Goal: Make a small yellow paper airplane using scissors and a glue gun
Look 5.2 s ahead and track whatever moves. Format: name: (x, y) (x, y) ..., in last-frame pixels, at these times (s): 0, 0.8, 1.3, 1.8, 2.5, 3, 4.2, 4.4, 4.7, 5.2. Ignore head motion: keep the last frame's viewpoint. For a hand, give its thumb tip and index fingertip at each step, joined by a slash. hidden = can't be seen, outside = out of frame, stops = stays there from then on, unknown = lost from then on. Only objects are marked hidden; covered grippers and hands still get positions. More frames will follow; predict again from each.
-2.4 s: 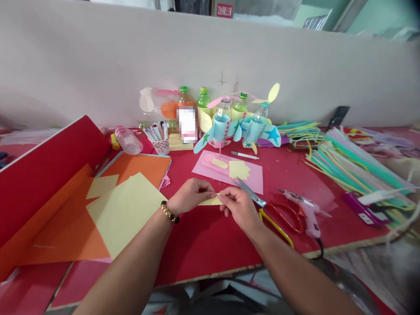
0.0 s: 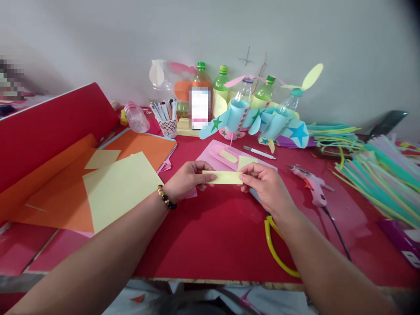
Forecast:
yellow paper strip: (223, 178) (227, 174) (220, 187) (221, 190) (226, 190) (227, 190) (214, 200) (216, 199) (226, 186) (226, 187)
left hand: (218, 178)/(214, 177) (212, 172)/(209, 172) (217, 176)/(221, 183) (227, 186)/(224, 201) (229, 188)/(223, 201) (228, 187)/(224, 201) (232, 189)/(226, 204) (231, 190)/(226, 203) (225, 186)/(220, 197) (222, 187)/(217, 198)
right hand: (241, 175)/(240, 175) (245, 176)/(244, 172) (242, 185)/(239, 186) (235, 188)/(228, 181) (230, 184)/(229, 189) (229, 183)/(230, 190) (227, 187)/(233, 198) (230, 186)/(235, 198) (242, 177)/(249, 192) (244, 176)/(251, 192)

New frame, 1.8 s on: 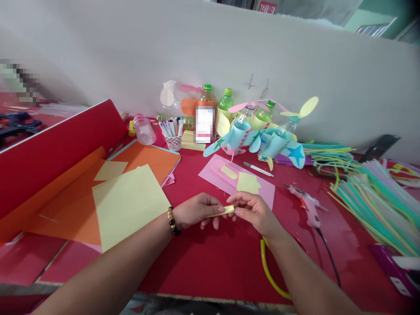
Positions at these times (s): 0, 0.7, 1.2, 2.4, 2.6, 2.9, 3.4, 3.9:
yellow paper strip: (222, 211) (226, 210) (227, 210) (215, 220) (216, 219) (227, 207) (226, 207) (214, 221)
left hand: (227, 209)/(224, 221) (229, 210)/(223, 221) (228, 209)/(224, 220) (232, 212)/(226, 224) (231, 212)/(225, 223) (226, 208)/(220, 217) (223, 209)/(217, 217) (229, 210)/(225, 217)
right hand: (234, 210)/(229, 202) (230, 205)/(229, 209) (229, 204)/(230, 210) (227, 208)/(232, 218) (230, 206)/(235, 218) (241, 199)/(247, 214) (243, 198)/(249, 213) (228, 210)/(234, 222)

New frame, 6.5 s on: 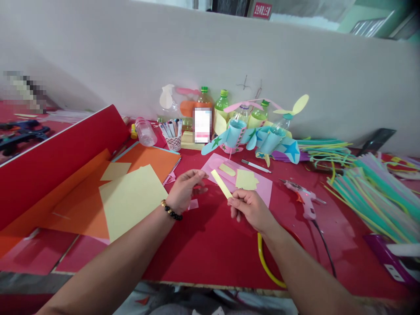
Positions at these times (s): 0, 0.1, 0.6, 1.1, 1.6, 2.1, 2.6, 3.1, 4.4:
yellow paper strip: (222, 185) (221, 185) (214, 184) stops
scissors with red and yellow handles: (260, 237) (260, 237) (260, 237) (260, 237) (260, 237) (260, 237) (260, 237) (268, 237) (271, 252)
left hand: (206, 174)/(206, 177) (220, 190)/(219, 189) (222, 194)/(217, 198) (219, 191)/(214, 193) (220, 194)/(216, 194) (220, 196)/(215, 193) (221, 202)/(214, 189) (220, 200)/(214, 186) (218, 199)/(215, 185)
right hand: (229, 199)/(231, 209) (228, 199)/(230, 209) (237, 189)/(237, 199) (280, 249)/(279, 241) (281, 262)/(278, 250) (280, 260)/(276, 248) (281, 260)/(279, 245) (280, 255)/(279, 236) (277, 271)/(271, 248)

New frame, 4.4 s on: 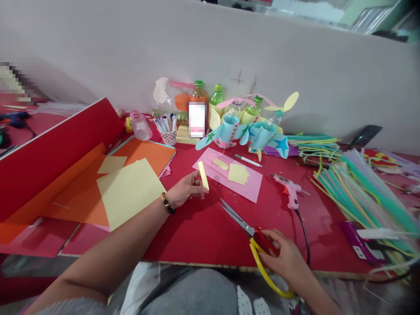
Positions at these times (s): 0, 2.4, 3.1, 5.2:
yellow paper strip: (203, 177) (219, 212) (221, 214) (229, 221)
scissors with red and yellow handles: (255, 235) (249, 298) (249, 296) (252, 300)
left hand: (209, 190)/(208, 178) (225, 243)/(221, 213) (225, 243)/(219, 216) (221, 248)/(218, 220)
right hand: (259, 251)/(256, 233) outside/(245, 306) outside/(248, 308) outside/(253, 314)

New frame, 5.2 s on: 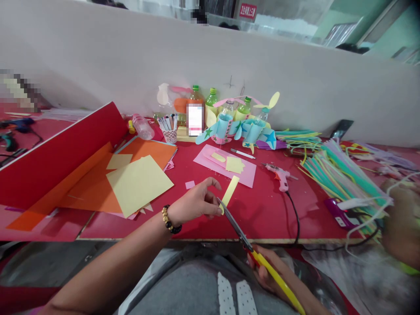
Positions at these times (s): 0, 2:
yellow paper strip: (230, 192) (222, 196)
left hand: (225, 212)/(220, 194) (222, 195)/(218, 199)

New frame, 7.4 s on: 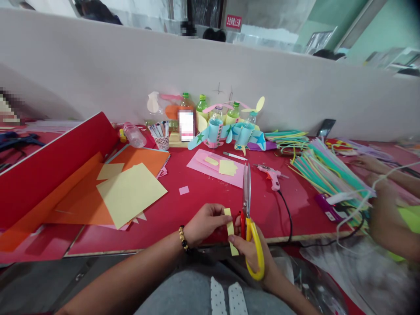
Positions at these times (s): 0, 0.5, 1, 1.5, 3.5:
yellow paper strip: (231, 231) (222, 216) (224, 213) (224, 216) (212, 224)
scissors with red and yellow handles: (247, 218) (250, 240) (246, 243) (247, 243) hidden
left hand: (235, 218)/(229, 224) (226, 202)/(219, 206) (228, 199)/(221, 203) (229, 201)/(221, 205) (224, 214)/(215, 213)
right hand: (229, 235)/(234, 228) (255, 259)/(243, 242) (250, 259)/(238, 253) (252, 258)/(244, 262) unknown

